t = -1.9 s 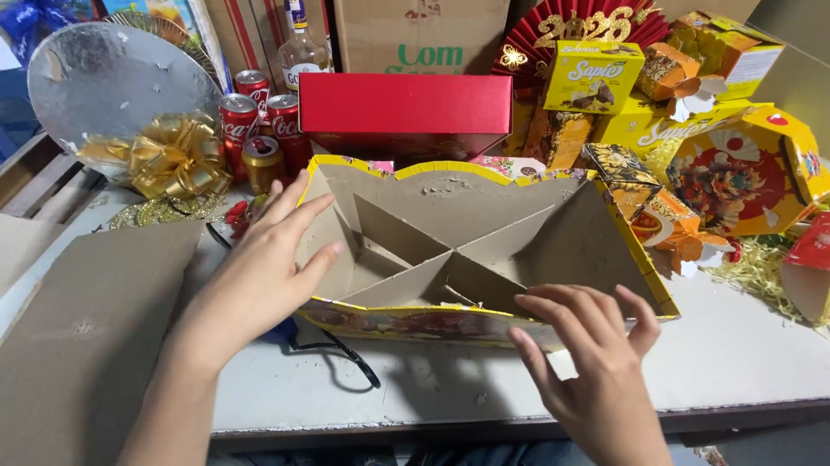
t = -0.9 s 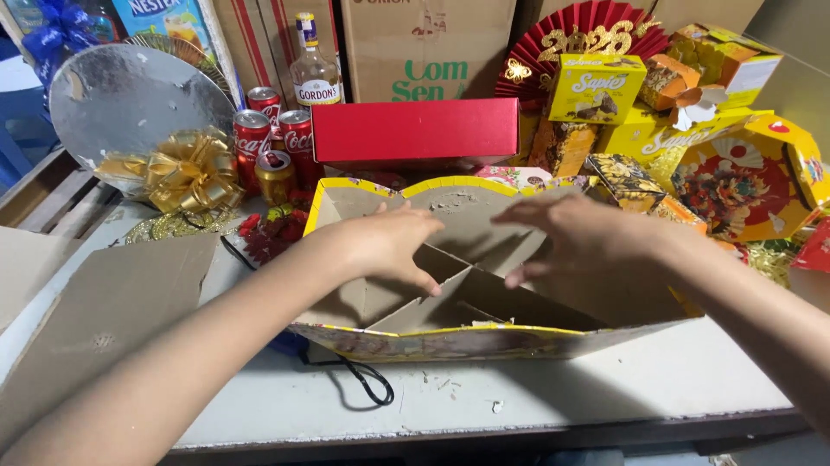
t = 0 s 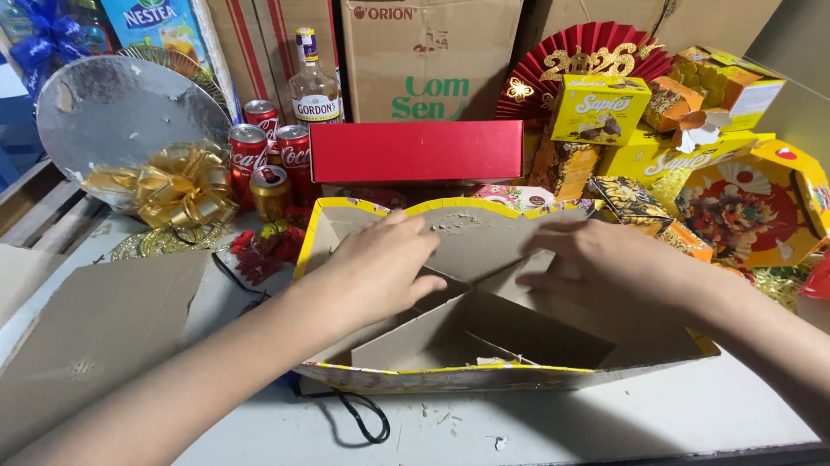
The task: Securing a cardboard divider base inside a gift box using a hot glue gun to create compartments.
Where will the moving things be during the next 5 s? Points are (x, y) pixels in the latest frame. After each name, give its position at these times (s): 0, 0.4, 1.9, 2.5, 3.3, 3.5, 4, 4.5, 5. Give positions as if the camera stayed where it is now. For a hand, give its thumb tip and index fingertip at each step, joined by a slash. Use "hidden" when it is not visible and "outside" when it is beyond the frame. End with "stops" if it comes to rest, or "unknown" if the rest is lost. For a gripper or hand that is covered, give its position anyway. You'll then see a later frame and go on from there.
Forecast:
X-shaped cardboard divider: (469, 300) (472, 296) (482, 316) (448, 297) (456, 295) (455, 295) (454, 298) (471, 290) (474, 301)
left hand: (440, 293)/(419, 260) (422, 317)/(412, 320) (430, 337)/(415, 324) (379, 344)/(352, 350) (411, 332)/(381, 338) (369, 333)/(373, 342) (371, 324)/(385, 333) (448, 299)/(441, 275) (462, 332)/(468, 280)
right hand: (520, 298)/(513, 264) (544, 327)/(556, 332) (551, 329)/(574, 341) (390, 279)/(416, 262) (405, 278)/(417, 276) (406, 277)/(420, 273) (395, 273)/(416, 268) (520, 262)/(515, 238) (530, 265)/(537, 266)

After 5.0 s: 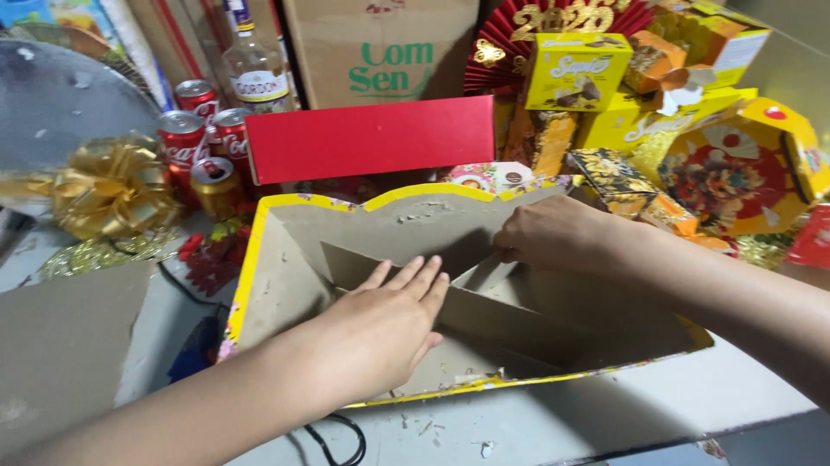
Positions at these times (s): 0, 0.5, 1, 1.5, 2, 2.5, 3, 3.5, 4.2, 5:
left hand: (440, 336)/(443, 277) (429, 337)/(443, 280) (418, 338)/(440, 278) (423, 330)/(441, 280) (422, 332)/(440, 284) (417, 337)/(442, 286) stops
right hand: (510, 252)/(517, 252) (523, 247)/(518, 254) (493, 258)/(494, 258) (486, 261)/(485, 259) (529, 318)/(542, 319) (533, 317)/(536, 325) (554, 335)/(559, 342) (562, 327)/(575, 333) (548, 322)/(566, 322) (531, 246)/(531, 248)

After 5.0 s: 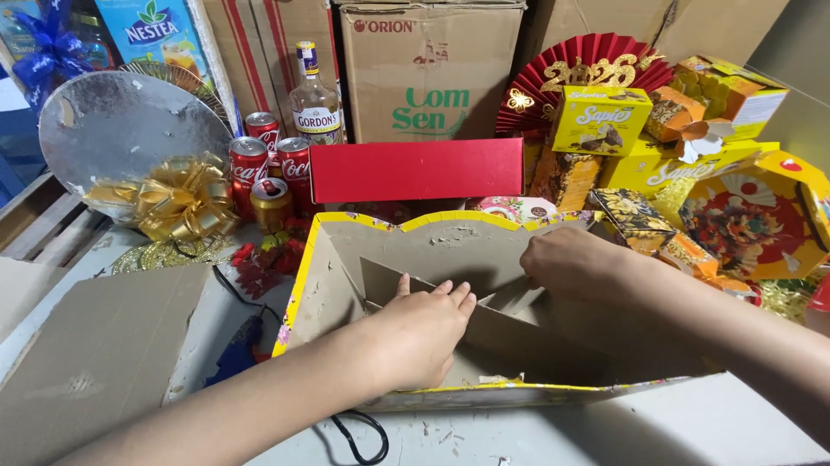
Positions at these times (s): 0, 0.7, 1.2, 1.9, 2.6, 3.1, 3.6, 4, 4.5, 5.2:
X-shaped cardboard divider: (476, 315) (470, 317) (463, 317) (455, 323) (454, 321) (454, 321) (454, 321) (453, 321) (471, 314) (473, 314)
left hand: (445, 350)/(471, 297) (355, 330)/(365, 329) (365, 368)/(352, 375) (398, 338)/(393, 276) (407, 327)/(404, 276) (413, 332)/(403, 278) (415, 338)/(403, 277) stops
right hand: (550, 274)/(551, 276) (527, 267)/(539, 261) (406, 295)/(430, 291) (408, 290)/(420, 292) (411, 289)/(429, 295) (410, 290)/(428, 295) (410, 289)/(429, 294) (407, 289)/(427, 295) (432, 262)/(463, 277) (467, 262)/(492, 288)

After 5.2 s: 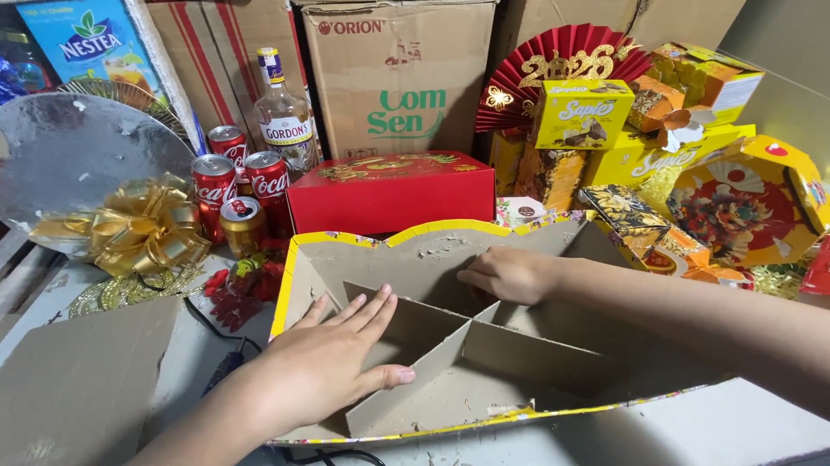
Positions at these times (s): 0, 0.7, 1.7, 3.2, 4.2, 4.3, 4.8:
X-shaped cardboard divider: (469, 331) (460, 339) stops
left hand: (411, 373)/(394, 300) (416, 372)/(393, 297) (416, 374)/(398, 306) (389, 292)/(347, 356) (423, 362)/(399, 368) (417, 357)/(395, 371) (315, 459)/outside
right hand: (458, 275)/(486, 300) (414, 272)/(447, 301) (417, 280)/(445, 300) (414, 284)/(445, 309) stops

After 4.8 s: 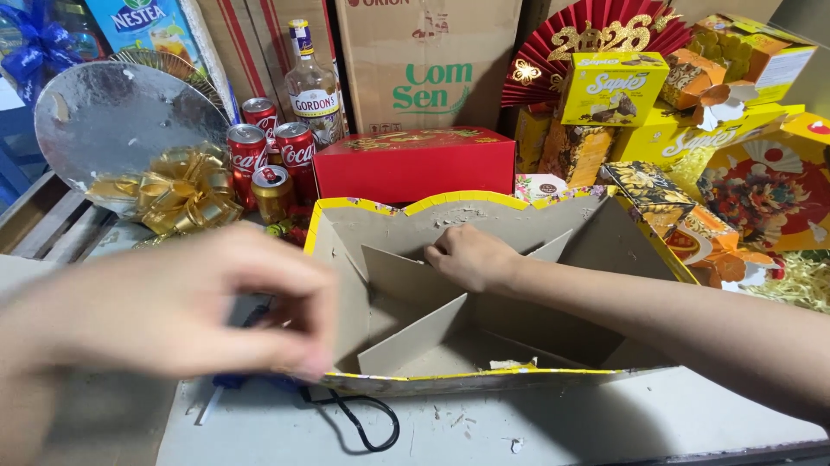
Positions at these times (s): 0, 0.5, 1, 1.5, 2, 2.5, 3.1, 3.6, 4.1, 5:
left hand: (327, 364)/(309, 373) (371, 339)/(362, 355) (413, 322)/(390, 339) (391, 357)/(363, 365) (440, 314)/(424, 259) (440, 313)/(426, 252) (439, 315)/(424, 252) (436, 315)/(425, 252) (432, 314)/(425, 253) (428, 313)/(422, 259)
right hand: (430, 246)/(456, 275) (427, 248)/(456, 273) (428, 246)/(454, 274) (426, 248)/(453, 275) (430, 243)/(442, 271) (458, 238)/(487, 261) (492, 281)/(492, 272) (479, 268)/(479, 273) (497, 238)/(490, 244) (483, 279)/(491, 273)

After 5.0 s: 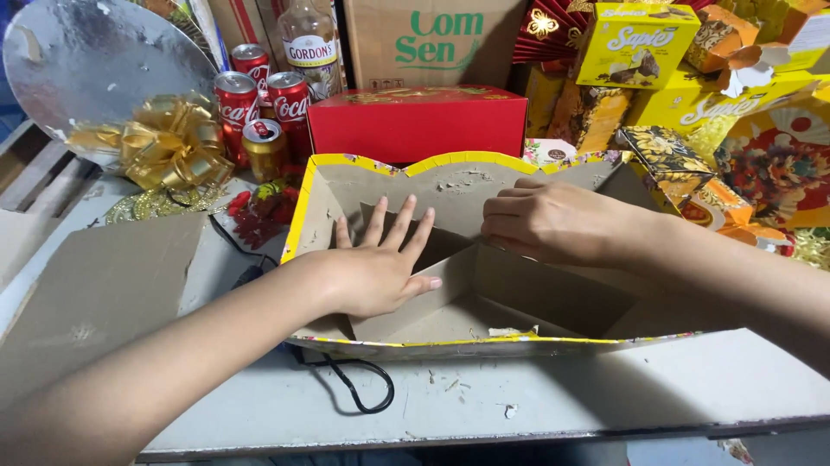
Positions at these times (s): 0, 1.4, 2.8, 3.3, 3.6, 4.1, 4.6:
blue hot glue gun: (250, 277) (250, 277) (250, 277) (250, 277) (250, 277) (250, 277) (230, 338)
left hand: (433, 274)/(427, 219) (438, 279)/(432, 219) (434, 275)/(428, 219) (446, 284)/(430, 212) (326, 164)/(342, 93) (213, 310)/(196, 294) (243, 309)/(231, 325)
right hand: (491, 241)/(500, 235) (555, 218)/(545, 207) (520, 223)/(479, 193) (660, 182)/(562, 114) unknown

